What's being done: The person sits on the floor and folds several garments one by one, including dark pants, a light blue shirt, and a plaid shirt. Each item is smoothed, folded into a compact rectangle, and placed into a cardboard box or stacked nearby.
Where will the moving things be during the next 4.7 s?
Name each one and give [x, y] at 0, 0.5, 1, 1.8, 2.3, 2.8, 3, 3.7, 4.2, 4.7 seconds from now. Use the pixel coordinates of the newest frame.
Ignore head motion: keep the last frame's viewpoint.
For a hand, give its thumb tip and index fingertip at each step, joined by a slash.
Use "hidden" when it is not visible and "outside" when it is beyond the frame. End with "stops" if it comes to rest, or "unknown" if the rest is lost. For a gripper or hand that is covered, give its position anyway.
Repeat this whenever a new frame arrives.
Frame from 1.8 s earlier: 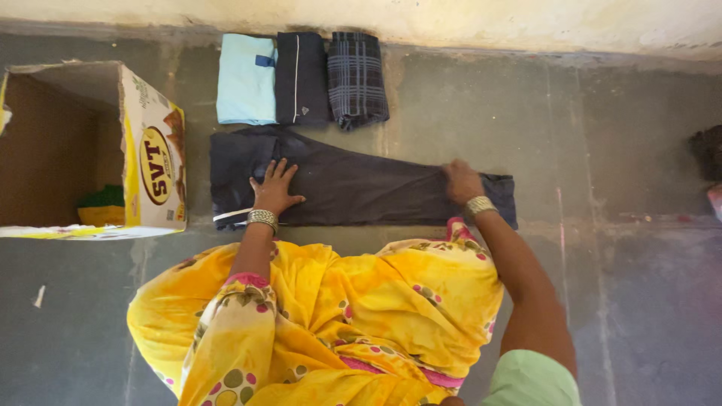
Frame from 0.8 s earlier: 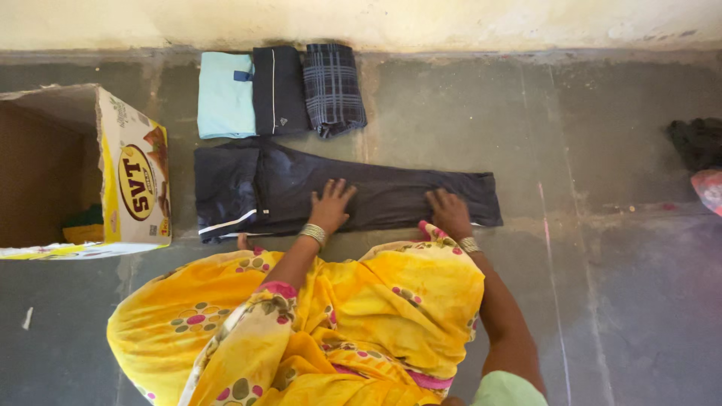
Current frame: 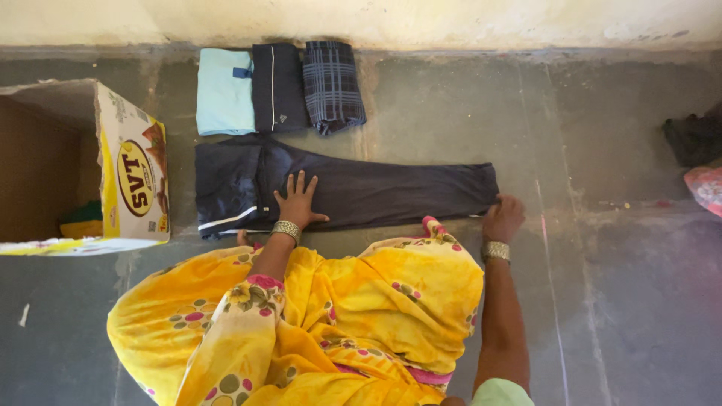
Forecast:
dark navy pants: [338, 188] [331, 194] [362, 189] [332, 185] [318, 184] [283, 186] [285, 185] [257, 185] [241, 179] [280, 184]
left hand: [327, 223]/[315, 176] [284, 205]/[268, 182] [303, 208]/[294, 192] [266, 191]/[246, 183] [256, 182]/[241, 181] [248, 177]/[245, 176] [257, 178]/[239, 182] [249, 168]/[241, 161] [247, 169]/[220, 172] [271, 166]/[263, 160]
right hand: [491, 201]/[499, 189] [477, 187]/[488, 192] [498, 147]/[505, 141] [410, 161]/[427, 158] [387, 155]/[402, 149] [290, 203]/[281, 198] [328, 170]/[336, 162] [258, 209]/[260, 186] [252, 234]/[243, 214] [255, 240]/[252, 208]

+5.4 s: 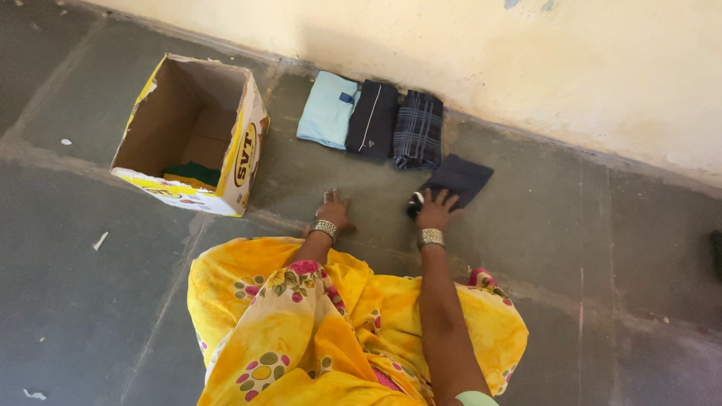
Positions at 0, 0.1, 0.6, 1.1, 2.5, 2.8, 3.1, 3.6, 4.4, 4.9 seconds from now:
dark navy pants: [455, 185] [457, 182] [467, 152] [461, 142] [469, 139] stops
yellow and white cardboard box: [193, 135] [193, 135] [193, 135] [193, 135] [222, 129] [212, 130] [211, 133] [215, 142] stops
left hand: [357, 230]/[348, 197] [358, 231]/[349, 197] [363, 231]/[351, 196] [362, 231]/[351, 197] [270, 163]/[261, 153] [250, 157]/[250, 157] [250, 151]/[250, 149] [285, 169]/[269, 135] [369, 283]/[366, 281] [367, 268]/[364, 266]
right hand: [425, 201]/[429, 186] [438, 197]/[441, 184] [453, 169]/[454, 152] [435, 184]/[438, 160] [389, 245]/[381, 222] [386, 242]/[380, 219] [387, 238]/[383, 221] [387, 235]/[385, 224] [386, 232]/[383, 222] [375, 242]/[371, 226]

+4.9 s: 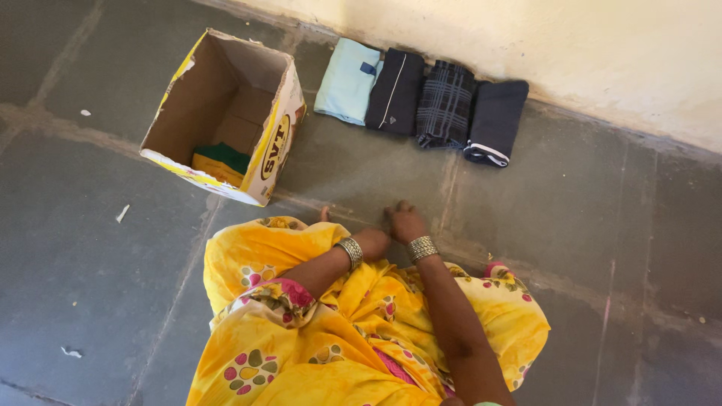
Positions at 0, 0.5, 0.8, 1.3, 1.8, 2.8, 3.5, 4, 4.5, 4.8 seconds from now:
left hand: [381, 251]/[379, 249] [367, 235]/[365, 230] [368, 240]/[367, 231] [374, 249]/[369, 242] [364, 227]/[360, 224] [370, 250]/[367, 243] [376, 257]/[373, 247] [372, 249]/[370, 237] [378, 215]/[371, 208] [383, 220]/[377, 209]
right hand: [391, 226]/[387, 210] [393, 225]/[387, 200] [389, 226]/[388, 204] [391, 253]/[392, 233] [352, 267]/[350, 256] [361, 276]/[364, 271] [362, 278]/[368, 272] [361, 270]/[363, 264] [360, 264]/[358, 256] [358, 258]/[354, 249]

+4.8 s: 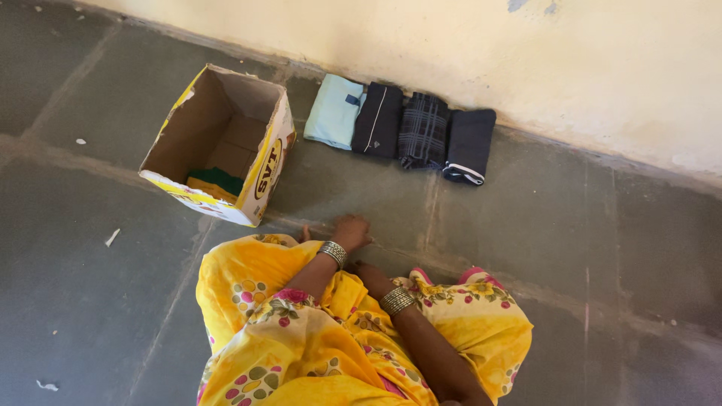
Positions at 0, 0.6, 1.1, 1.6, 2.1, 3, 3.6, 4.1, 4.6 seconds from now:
dark navy pants: [469, 145] [469, 145] [469, 145] [469, 145] [469, 145] [465, 141] [464, 179] [390, 210] [372, 209]
left hand: [371, 241]/[365, 230] [374, 249]/[373, 244] [379, 257]/[374, 244] [375, 262]/[374, 251] [376, 261]/[377, 248] [377, 259]/[377, 248] [381, 251]/[380, 242] [378, 219]/[365, 205] [370, 219]/[352, 217]
right hand: [348, 279]/[344, 270] [381, 243]/[387, 240] [391, 216]/[394, 199] [391, 212]/[396, 193] [420, 197]/[439, 186] [445, 170]/[449, 148] [434, 202]/[442, 197] [377, 241]/[374, 235] [367, 238]/[360, 226]

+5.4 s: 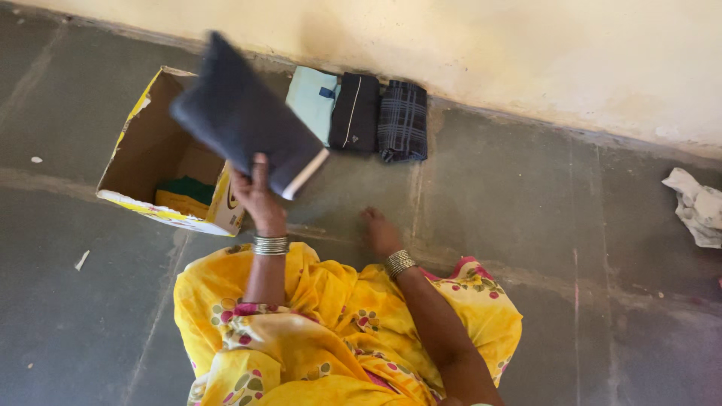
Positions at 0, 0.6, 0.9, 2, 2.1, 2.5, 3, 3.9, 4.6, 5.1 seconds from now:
dark navy pants: [246, 116] [192, 144] [192, 144] [192, 144] [192, 144] [192, 144] [192, 144] [192, 144] [192, 144] hidden
black garment with white stripe and logo: [355, 112] [355, 112] [355, 112] [350, 107] [348, 107] [352, 190] [357, 222] [161, 162] stops
light blue shirt: [314, 101] [314, 101] [314, 101] [314, 101] [314, 101] [314, 101] [314, 101] [314, 101] [314, 105] [270, 64]
left hand: [261, 161]/[245, 150] [259, 167]/[264, 164] [345, 195]/[343, 189] [354, 249]/[345, 231] [353, 247]/[344, 232] [337, 193]/[320, 187] [365, 219]/[357, 201] [362, 223]/[357, 200] [338, 146]/[333, 131] [272, 50]/[230, 14]
right hand: [365, 231]/[363, 214] [357, 240]/[353, 226] [357, 239]/[353, 227] [359, 163]/[359, 150] [359, 162]/[358, 145] [371, 238]/[370, 230] [382, 237]/[379, 232] [371, 234]/[376, 223] [367, 252]/[362, 221] [365, 251]/[359, 221]

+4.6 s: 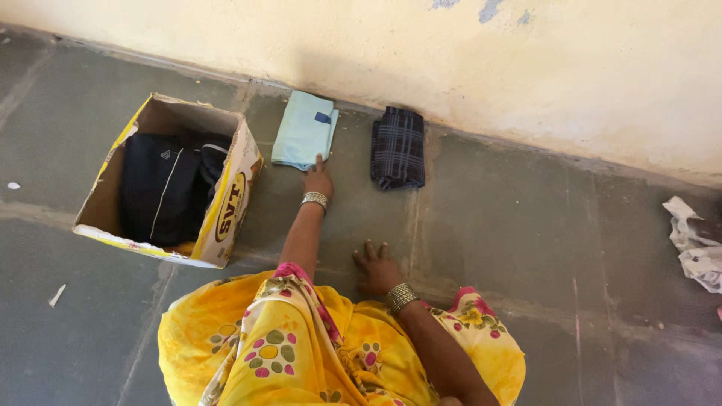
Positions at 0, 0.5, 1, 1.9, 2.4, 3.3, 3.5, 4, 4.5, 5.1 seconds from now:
light blue shirt: [305, 131] [258, 96] [172, 179] stops
dark plaid shirt: [397, 148] [397, 148] [397, 148] [393, 142] [391, 152] [352, 232] [350, 234] [324, 189] [130, 179] [126, 179]
left hand: [329, 173]/[324, 158] [260, 85]/[216, 49] [303, 211]/[286, 180] [347, 286]/[344, 267] [349, 289]/[347, 267] [351, 253]/[332, 225] [349, 250]/[338, 228] [310, 194]/[295, 182] [138, 192]/[137, 196] [129, 186]/[133, 190]
right hand: [360, 284]/[355, 251] [358, 283]/[352, 252] [359, 283]/[353, 252] [387, 195]/[396, 166] [388, 187]/[390, 182] [356, 281]/[358, 278] [360, 275]/[360, 274] stops

